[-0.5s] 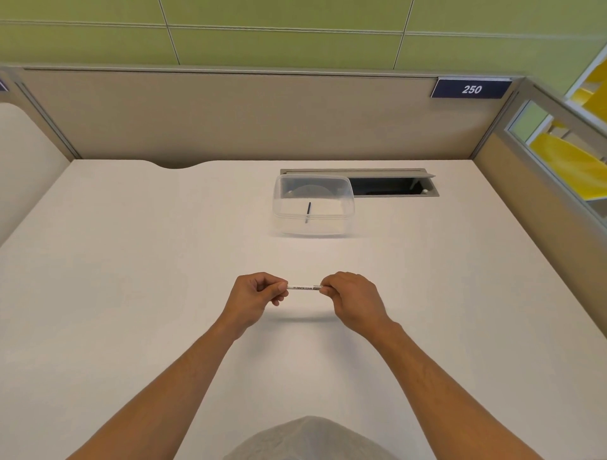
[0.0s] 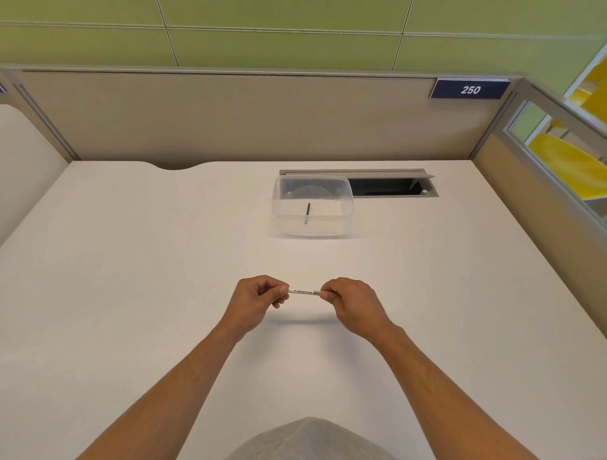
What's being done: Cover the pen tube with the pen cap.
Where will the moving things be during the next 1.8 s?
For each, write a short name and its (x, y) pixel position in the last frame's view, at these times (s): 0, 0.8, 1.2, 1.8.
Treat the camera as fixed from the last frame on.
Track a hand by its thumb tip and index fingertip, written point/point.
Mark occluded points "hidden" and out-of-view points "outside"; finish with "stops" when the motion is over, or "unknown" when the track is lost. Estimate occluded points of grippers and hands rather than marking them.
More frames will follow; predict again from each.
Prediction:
white marker pen with black cap: (308, 293) (312, 293) (314, 284) (313, 282)
left hand: (284, 288)/(287, 290) (284, 295)/(289, 290) (283, 287)/(288, 281) (281, 288)/(282, 276)
right hand: (324, 289)/(324, 296) (343, 295)/(340, 286) (347, 287)/(338, 282) (344, 289)/(339, 276)

